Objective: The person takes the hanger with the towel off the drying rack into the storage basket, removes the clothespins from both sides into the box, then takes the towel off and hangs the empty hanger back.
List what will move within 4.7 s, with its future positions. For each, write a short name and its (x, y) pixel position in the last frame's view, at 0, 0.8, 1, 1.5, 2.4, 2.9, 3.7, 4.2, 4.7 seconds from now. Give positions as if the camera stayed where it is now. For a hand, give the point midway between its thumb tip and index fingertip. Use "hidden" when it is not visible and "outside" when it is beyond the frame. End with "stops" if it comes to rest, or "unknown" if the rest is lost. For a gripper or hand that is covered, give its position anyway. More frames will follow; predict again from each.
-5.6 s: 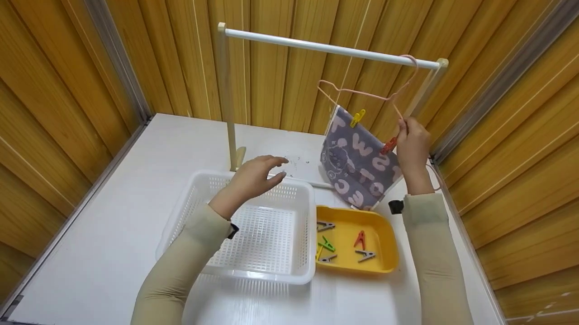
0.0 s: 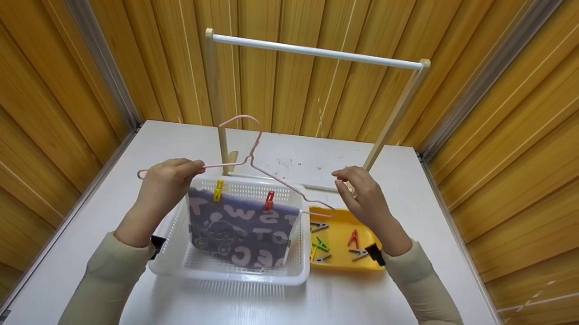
pink wire hanger: (251, 157) (249, 160) (250, 161) (250, 161) (248, 161) (245, 162) (247, 161) (250, 169) (251, 171)
left hand: (205, 171) (211, 172) (212, 172) (215, 173) (218, 178) (217, 179) (213, 185) (213, 190) (216, 191)
right hand: (340, 181) (294, 179) (286, 178) (277, 185) (276, 185) (275, 186) (275, 186) (277, 189) (276, 192)

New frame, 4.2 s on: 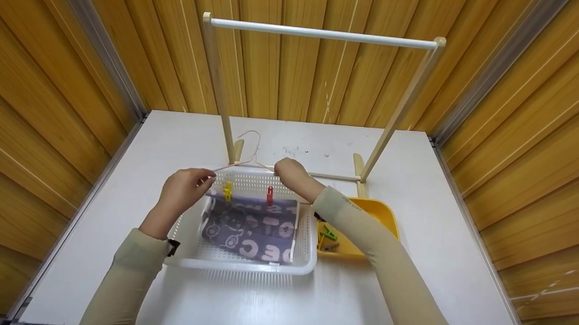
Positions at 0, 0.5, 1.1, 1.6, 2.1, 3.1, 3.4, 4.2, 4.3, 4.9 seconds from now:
left hand: (218, 181) (221, 182) (225, 184) (231, 188) (235, 189) (235, 195) (234, 194) (234, 190) (234, 190) (238, 185)
right hand: (283, 178) (284, 180) (284, 181) (295, 173) (312, 188) (327, 186) stops

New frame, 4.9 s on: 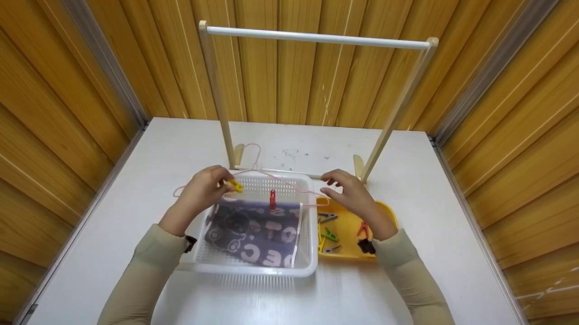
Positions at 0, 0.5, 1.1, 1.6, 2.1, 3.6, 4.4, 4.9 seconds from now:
yellow clothespin: (234, 186) (258, 190) (286, 192) (292, 196) (294, 196) (345, 200) hidden hidden
left hand: (237, 188) (259, 194) (285, 199) (291, 201) (295, 202) (276, 198) stops
right hand: (326, 188) (315, 187) (294, 194) (294, 198) (298, 198) (350, 206) (350, 214) unknown

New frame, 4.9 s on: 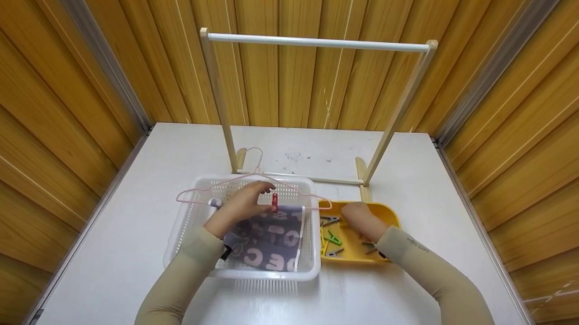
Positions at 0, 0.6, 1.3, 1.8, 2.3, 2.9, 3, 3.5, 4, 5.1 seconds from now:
red clothespin: (274, 202) (275, 201) (273, 201) (273, 204) (275, 201) (290, 196) (293, 197) (302, 201) (305, 204) (330, 199)
left hand: (279, 202) (282, 203) (282, 205) (279, 204) (282, 199) (294, 199) (297, 200) (305, 205) (309, 208) (285, 205)

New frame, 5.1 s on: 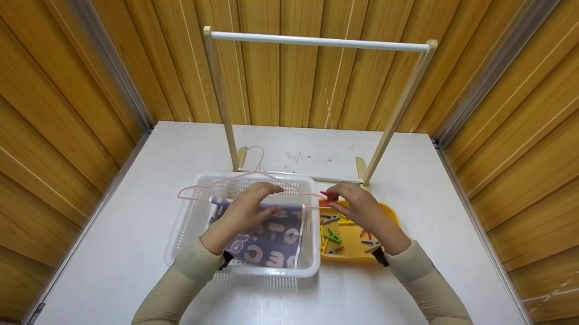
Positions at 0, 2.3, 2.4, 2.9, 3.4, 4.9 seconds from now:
pink wire hanger: (260, 168) (260, 168) (260, 168) (260, 168) (258, 168) (257, 150)
red clothespin: (330, 196) (344, 230) stops
left hand: (286, 202) (255, 203) (255, 203) (259, 206) (261, 206) (265, 202)
right hand: (333, 202) (350, 223) (349, 214) (308, 191) (293, 190) (294, 180)

